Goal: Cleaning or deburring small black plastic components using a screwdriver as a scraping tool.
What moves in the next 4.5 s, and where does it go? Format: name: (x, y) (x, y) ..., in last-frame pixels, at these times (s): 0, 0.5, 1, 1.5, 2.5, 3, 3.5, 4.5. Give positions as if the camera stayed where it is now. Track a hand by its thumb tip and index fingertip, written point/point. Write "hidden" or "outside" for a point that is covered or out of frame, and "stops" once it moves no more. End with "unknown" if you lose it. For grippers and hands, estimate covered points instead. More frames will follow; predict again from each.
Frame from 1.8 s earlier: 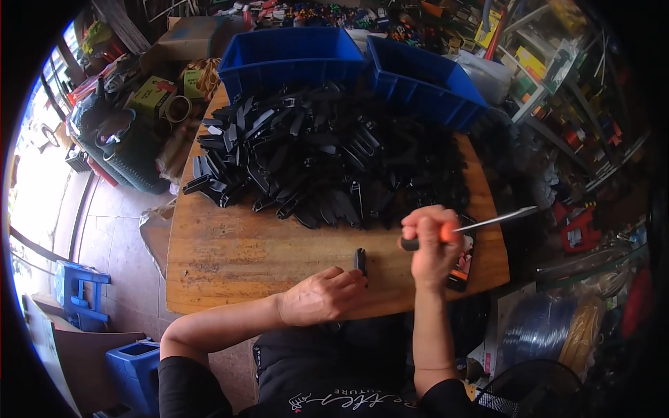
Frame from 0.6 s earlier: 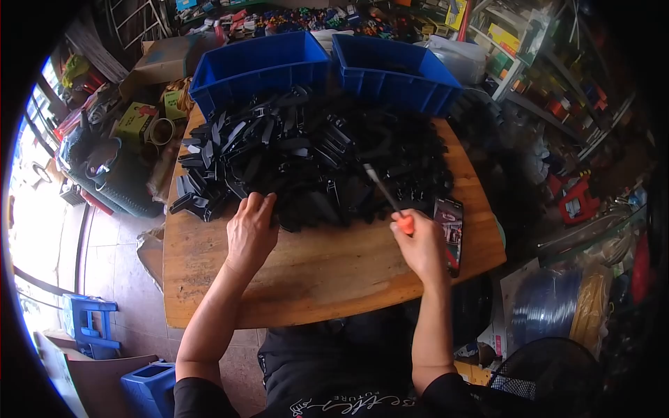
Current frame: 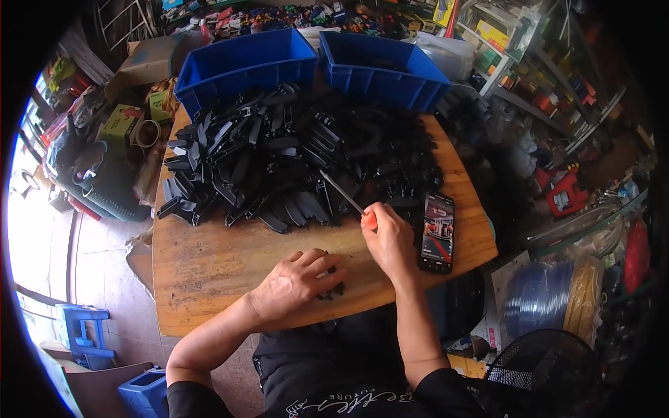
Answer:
orange-handled screwdriver: (363, 212) (342, 242) (325, 260) (402, 222) (374, 204) (356, 229) (354, 240) (362, 211)
handful of black plastic shells: (332, 291) (331, 301) hidden hidden hidden (320, 268) (332, 295) (341, 303)
left hand: (324, 297)/(341, 274) (327, 297)/(338, 277) (329, 307)/(330, 297) (328, 306)/(329, 297) (296, 219)/(314, 204) (301, 275)/(320, 252) (325, 307)/(332, 278) (325, 311)/(339, 288)
right hand: (365, 222)/(368, 216) (338, 251)/(339, 243) (330, 264)/(325, 255) (325, 231)/(332, 233) (372, 214)/(379, 210) (360, 237)/(361, 229) (355, 248)/(359, 242) (329, 219)/(338, 226)

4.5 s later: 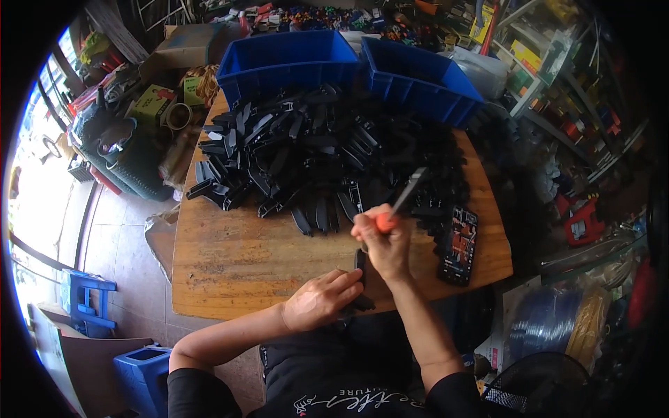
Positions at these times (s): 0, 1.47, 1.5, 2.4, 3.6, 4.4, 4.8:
orange-handled screwdriver: (392, 214) (385, 246) (386, 245) (370, 256) (424, 209) (382, 216) (382, 228)
black plastic shell: hidden hidden hidden (316, 251) (349, 255) hidden hidden
handful of black plastic shells: (359, 302) (288, 257) (290, 255) (316, 303) (350, 299) (340, 277) (354, 144)
left hand: (342, 309)/(359, 287) (280, 260)/(293, 239) (280, 257)/(293, 237) (300, 302)/(321, 283) (346, 309)/(357, 284) (330, 273)/(356, 263) (382, 156)/(383, 128)
right hand: (361, 218)/(367, 226) (392, 256)/(394, 249) (391, 255)/(393, 248) (374, 264)/(376, 257) (380, 217)/(387, 220) (385, 224)/(391, 225) (389, 238)/(391, 234)

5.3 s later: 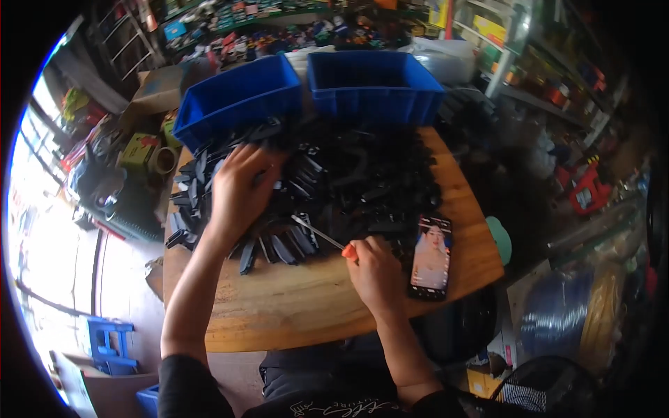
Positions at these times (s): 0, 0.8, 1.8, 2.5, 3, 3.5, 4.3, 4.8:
orange-handled screwdriver: (344, 249) (337, 248) (346, 252) (343, 252) (314, 277) (305, 285) (383, 216) (312, 296)
black plastic shell: hidden hidden hidden (300, 289) (309, 293) (308, 296) (317, 294) (296, 301)
left hand: (273, 171)/(275, 163) (273, 263)/(279, 239) (265, 257)/(274, 247) (290, 314)/(299, 297) (305, 334)/(313, 308) (306, 333)/(314, 309) (303, 291)/(320, 279) (299, 309)/(304, 286)
right hand: (349, 254)/(351, 251) (344, 255)/(348, 252) (352, 256)/(353, 251) (349, 258)/(350, 251) (314, 280)/(314, 273) (304, 285)/(309, 277) (390, 226)/(388, 218) (317, 302)/(314, 288)

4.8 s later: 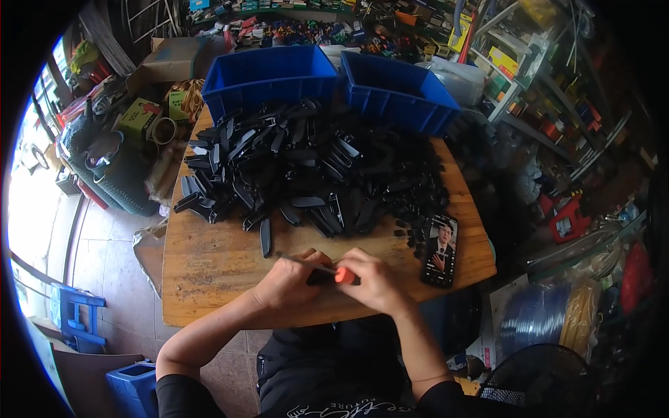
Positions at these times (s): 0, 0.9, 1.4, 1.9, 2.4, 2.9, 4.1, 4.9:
orange-handled screwdriver: (337, 273) (341, 272) (349, 253) (331, 266) (394, 217) (338, 212) (356, 225) (343, 256)
black plastic shell: (319, 277) (302, 290) (327, 294) (335, 297) (337, 297) hidden hidden hidden
black plastic shell: hidden (317, 266) (332, 266) (336, 272) (338, 269) (333, 261) hidden hidden
left hand: (320, 285)/(329, 263) (306, 290)/(307, 276) (324, 304)/(335, 282) (332, 310)/(339, 283) (330, 310)/(342, 284) (341, 304)/(352, 282) (327, 230)/(329, 213) (320, 290)/(336, 277)
right hand: (340, 279)/(340, 264) (347, 277)/(348, 270) (346, 265)/(352, 257) (343, 263)/(339, 260) (338, 220)/(342, 234) (346, 220)/(340, 204) (354, 242)/(360, 231) (344, 268)/(350, 254)

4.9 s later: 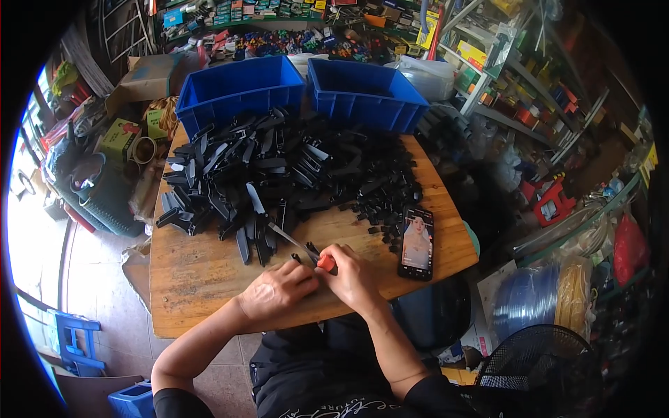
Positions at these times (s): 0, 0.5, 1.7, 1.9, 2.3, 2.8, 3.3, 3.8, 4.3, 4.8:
orange-handled screwdriver: (319, 258) (366, 206) (302, 262) (300, 262) (323, 210) (367, 222) (353, 227) (319, 242) (316, 234) (376, 194)
left hand: (299, 292)/(313, 279) (299, 301)/(312, 288) (304, 302)/(314, 285) (303, 303)/(313, 285) (303, 302)/(315, 282) (310, 290)/(323, 279) (314, 289)/(330, 275) stops
right hand: (321, 270)/(326, 255) (367, 215)/(369, 214) (313, 262)/(310, 258) (311, 264)/(309, 258) (292, 217)/(298, 224) (369, 229)/(376, 229) (354, 235)/(362, 231) (324, 245)/(323, 239) (314, 238)/(324, 234) (341, 190)/(340, 213)

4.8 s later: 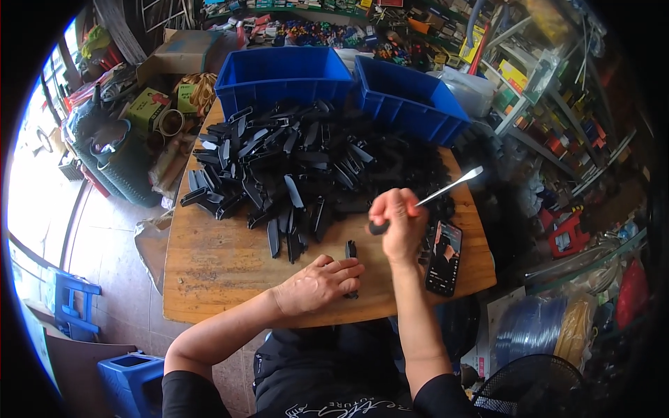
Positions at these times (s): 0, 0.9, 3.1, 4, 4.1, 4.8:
orange-handled screwdriver: (418, 205) (329, 219) (358, 219) (342, 256) (342, 255) (378, 225)
black plastic shell: hidden hidden (344, 269) (352, 270) (351, 270) (343, 251)
left hand: (342, 292)/(356, 283) (331, 275)/(341, 253) (337, 265)/(351, 258) (332, 299)/(346, 285) (333, 299)/(346, 285) (340, 283)/(356, 272)
right hand: (384, 196)/(378, 218) (333, 223)/(334, 216) (355, 224)/(360, 219) (350, 261)/(349, 255) (350, 259)/(350, 252) (368, 231)/(375, 227)

